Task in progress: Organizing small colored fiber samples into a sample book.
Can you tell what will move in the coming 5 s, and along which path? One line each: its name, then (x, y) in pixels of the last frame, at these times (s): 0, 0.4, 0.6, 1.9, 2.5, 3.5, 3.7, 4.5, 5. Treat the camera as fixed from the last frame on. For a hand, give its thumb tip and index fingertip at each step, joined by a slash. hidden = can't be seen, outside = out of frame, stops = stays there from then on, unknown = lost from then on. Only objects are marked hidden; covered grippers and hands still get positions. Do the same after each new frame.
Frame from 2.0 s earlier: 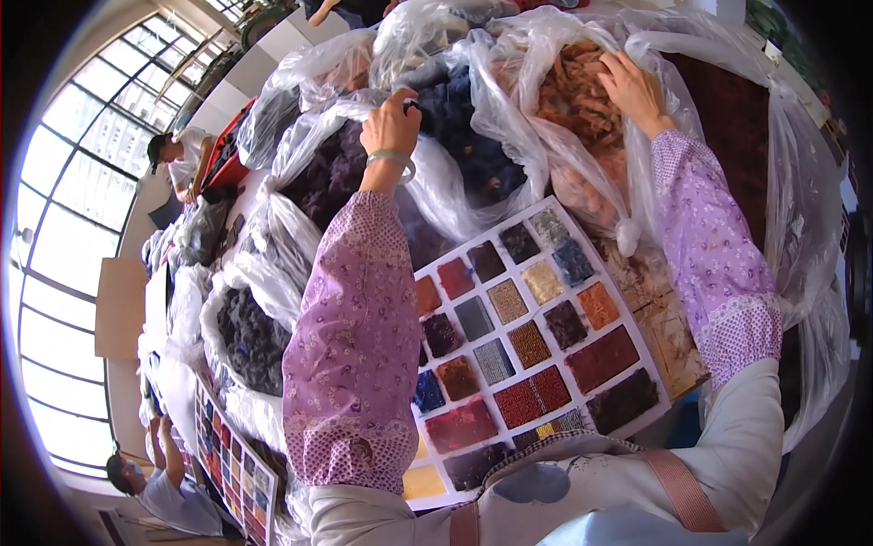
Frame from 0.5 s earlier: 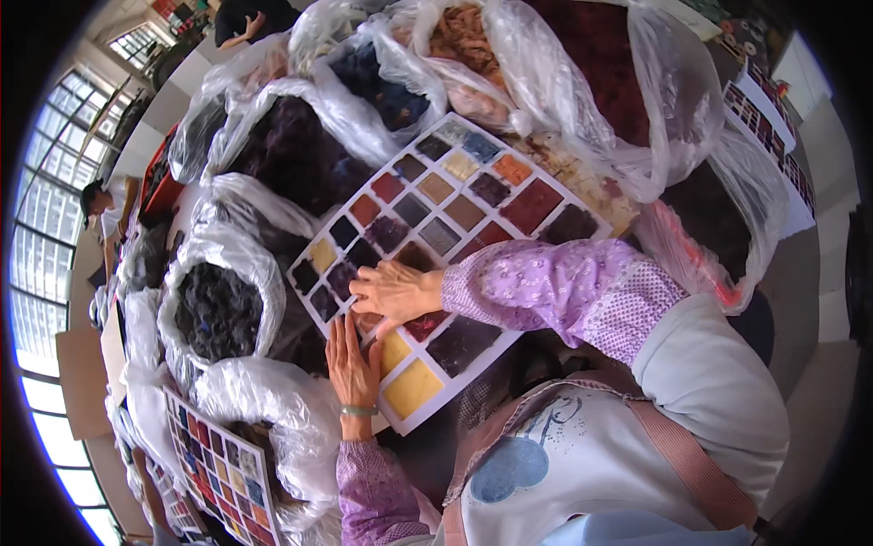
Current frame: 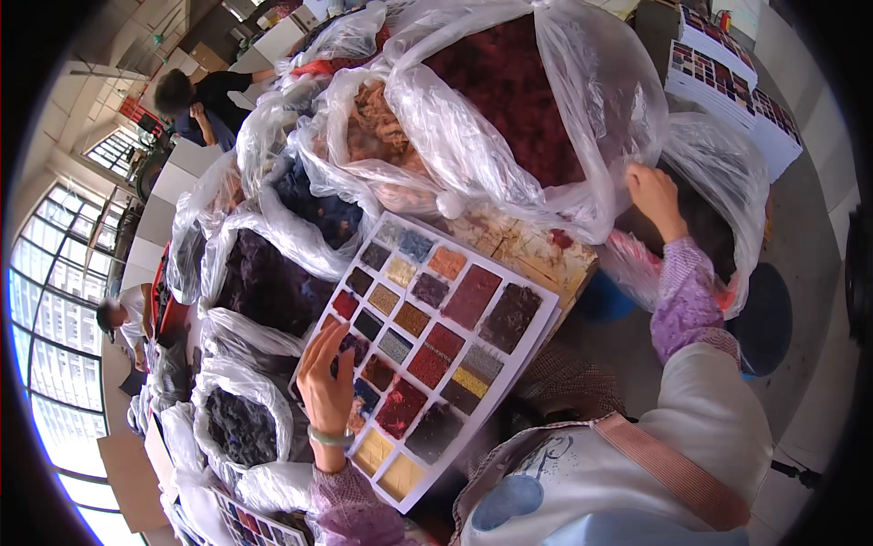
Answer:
white fabric sample card: (259, 528) (259, 528) (259, 528) (259, 528) (259, 528) (259, 528) (259, 528) (303, 490) (408, 339)
maroon fabric rectangle: hidden hidden hidden (325, 457) (350, 460) (354, 470) (354, 470) (354, 470) hidden
dark brown fabric rectangle: hidden hidden hidden (499, 277) (400, 466) (396, 465) (396, 465) (396, 465) hidden
left hand: (354, 348)/(351, 324) (507, 88)/(512, 82) (515, 86)/(513, 81) (308, 422)/(308, 410) (345, 451)/(329, 436) (343, 501)/(324, 497) outside outside (394, 499)/(376, 491)
right hand: (627, 185)/(630, 182) (654, 237)/(649, 210) (652, 254)/(648, 225) (514, 278)/(506, 257) (420, 459)/(409, 464) (396, 474)/(392, 472) (320, 517)/(304, 504) (292, 420)/(292, 415) (428, 217)/(426, 215)

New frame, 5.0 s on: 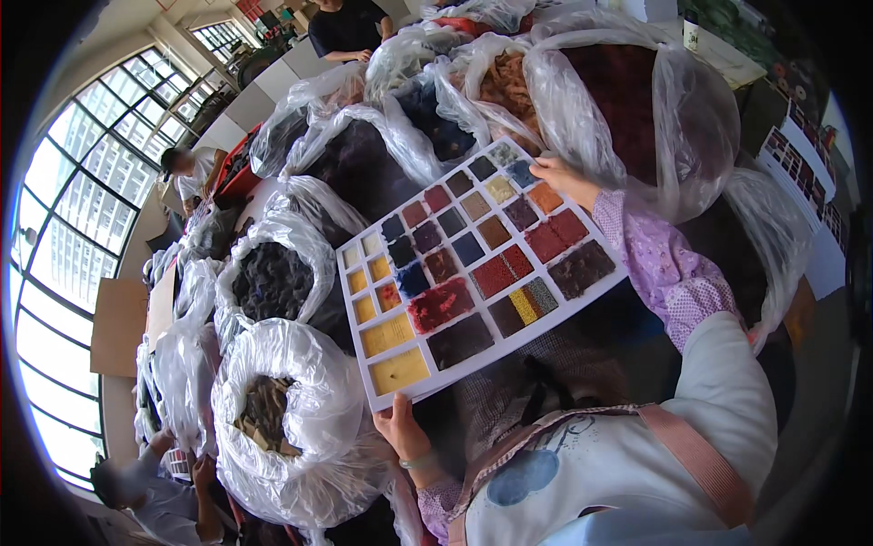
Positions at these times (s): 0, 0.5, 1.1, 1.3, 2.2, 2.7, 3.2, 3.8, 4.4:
maroon fabric rectangle: hidden hidden hidden hidden (528, 110) (353, 316) (395, 326) (386, 330) (386, 330)
dark brown fabric rectangle: hidden hidden hidden hidden hidden (548, 244) (396, 368) stops
left hand: (394, 396)/(378, 385) (398, 394)/(366, 383) (587, 101)/(596, 93) (606, 83)/(613, 77) (530, 102)/(515, 81) (352, 319)/(340, 300) (392, 333)/(384, 315) (395, 357)/(388, 323) (391, 216)/(395, 205)
right hand: (527, 168)/(524, 168) (535, 183)/(537, 176) (703, 270)/(719, 246) (706, 269)/(721, 247) (750, 277)/(759, 264) (571, 251)/(566, 238) (424, 367)/(419, 368) (405, 369)/(401, 363) (539, 106)/(534, 103)

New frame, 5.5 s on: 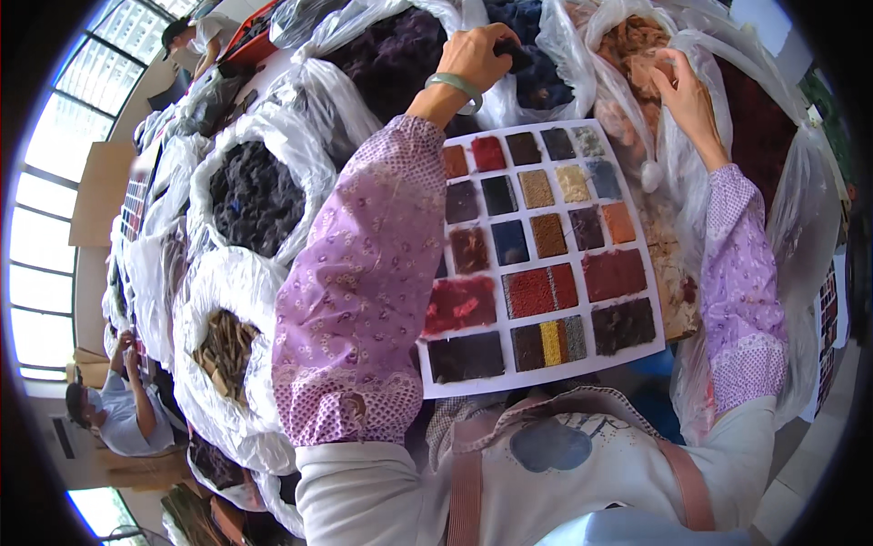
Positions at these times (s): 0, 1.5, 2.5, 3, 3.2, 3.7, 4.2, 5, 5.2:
blue fiber swatch: (513, 55) (369, 259) (356, 272) stops
orange fiber swatch: (652, 68) (443, 249) (383, 274) (383, 271) (395, 263) (387, 264) stops
charcoal gray fiber swatch: hidden hidden hidden hidden hidden (285, 183) (230, 219) (372, 215) (373, 226)
left hand: (505, 58)/(509, 40) (371, 269)/(380, 265) (298, 363)/(293, 344) (291, 202)/(287, 178) (303, 199)/(295, 179) (299, 190)/(280, 174) (241, 217)/(232, 208) (365, 210)/(372, 197) (371, 229)/(374, 210)
right hand: (653, 71)/(657, 59) (429, 220)/(440, 223) (389, 257)/(397, 246) (406, 268)/(396, 252) (418, 257)/(415, 229) (396, 262)/(395, 240) (435, 54)/(432, 52) (398, 228)/(395, 225) (395, 226)/(388, 216)

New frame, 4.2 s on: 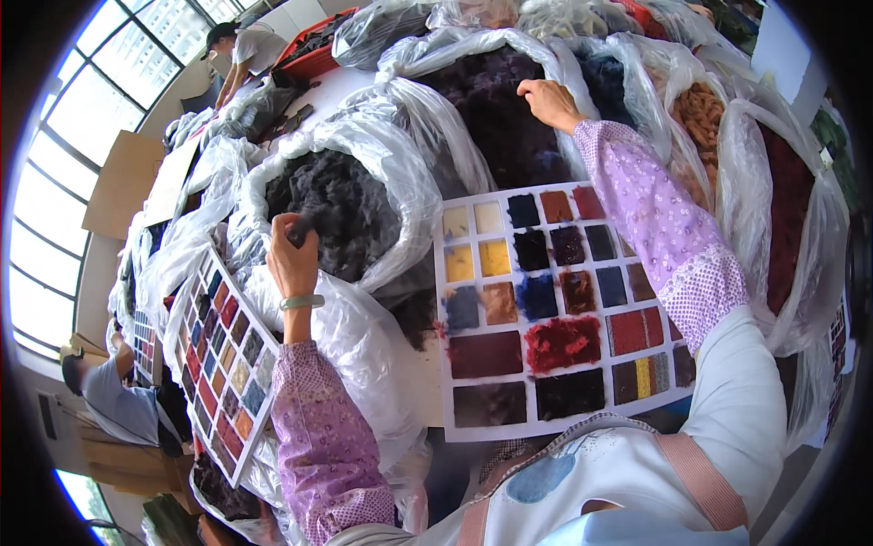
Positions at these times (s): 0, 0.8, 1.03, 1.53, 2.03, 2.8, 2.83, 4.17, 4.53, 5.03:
charcoal gray fiber swatch: (299, 231) (459, 249) (462, 261) (452, 260) (459, 260) stops
olive brown fabric swatch: hidden hidden hidden hidden hidden (487, 242) (485, 239) hidden hidden (486, 216)
black fiber swatch: hidden hidden hidden hidden hidden hidden hidden (443, 215) (459, 223) (460, 212)
left hand: (313, 230)/(302, 219) (453, 243)/(462, 231) (460, 264)/(465, 245) (454, 304)/(456, 282) (398, 513)/(372, 505) outside/(346, 534) outside/(347, 534) (431, 226)/(426, 213) (445, 236)/(449, 225) (447, 227)/(448, 213)
right hand: (524, 96)/(520, 94) (500, 265)/(499, 262) (489, 263)/(482, 252) (489, 242)/(489, 234) (314, 392)/(303, 386) (487, 207)/(488, 201) (487, 208)/(487, 203) (476, 292)/(477, 282) (513, 203)/(514, 192) (479, 210)/(471, 189)

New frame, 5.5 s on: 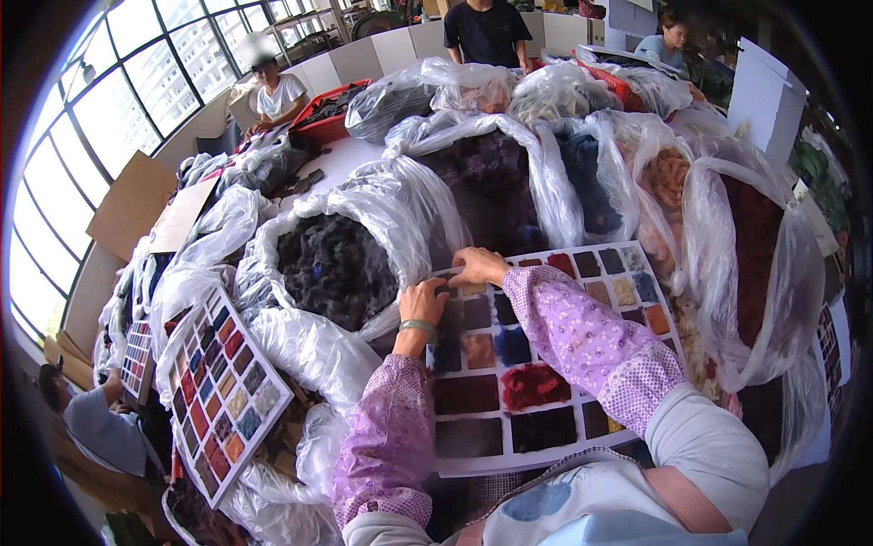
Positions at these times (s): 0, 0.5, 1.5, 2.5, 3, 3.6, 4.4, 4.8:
white fabric sample card: (222, 392) (222, 392) (219, 396) (553, 359) (550, 344) (553, 357) stops
left hand: (447, 295)/(444, 280) (443, 290)/(441, 279) (204, 483)/(192, 477) (457, 494)/(422, 466) (444, 472)/(409, 447) (518, 393)/(508, 338) (713, 204)/(710, 193) (740, 201)/(739, 188)
right hand: (450, 288)/(457, 266) (448, 274)/(453, 268) (274, 398)/(287, 402) (626, 224)/(619, 228) (612, 234)/(614, 233) (753, 384)/(752, 384) (748, 409)/(754, 405) (759, 393)/(764, 387)

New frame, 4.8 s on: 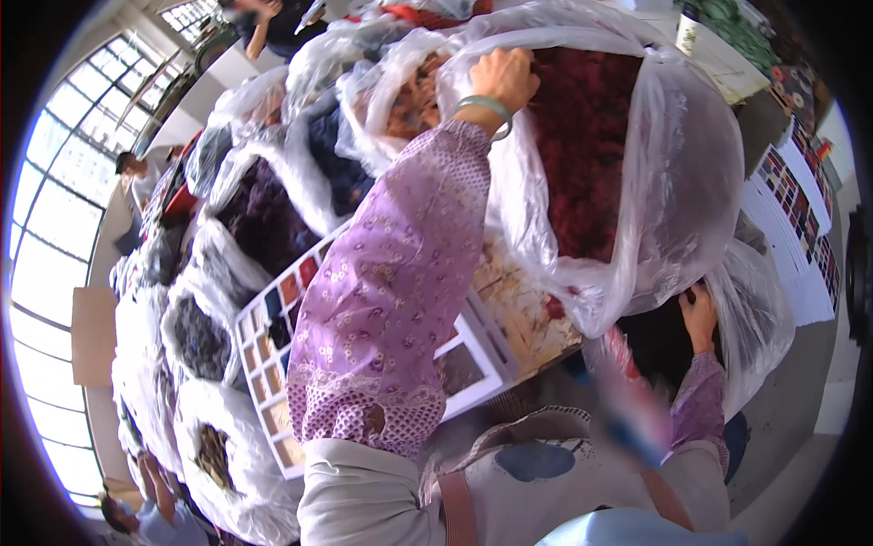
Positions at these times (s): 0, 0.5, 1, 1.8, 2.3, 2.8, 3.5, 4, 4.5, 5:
maroon fabric rectangle: hidden hidden (274, 325) (278, 417) stops
dark brown fabric rectangle: hidden hidden (608, 296) (295, 447) stops
blue fiber swatch: hidden hidden hidden hidden hidden hidden hidden hidden (289, 170) (265, 380)
left hand: (531, 78)/(527, 61) (620, 165)/(617, 157) (258, 327)/(254, 320) (282, 423)/(274, 406) (290, 425)/(280, 405) (292, 412)/(290, 396) (273, 294)/(280, 275) (334, 150)/(326, 144) (280, 179)/(281, 158) (261, 391)/(255, 371)
right hand: (683, 295)/(690, 284) (706, 356)/(712, 345) (635, 300)/(646, 282) (298, 428)/(301, 422) (321, 445)/(312, 431) (317, 430)/(299, 412) (438, 126)/(436, 116) (444, 138)/(438, 130) (442, 129)/(432, 117) (284, 370)/(284, 373)

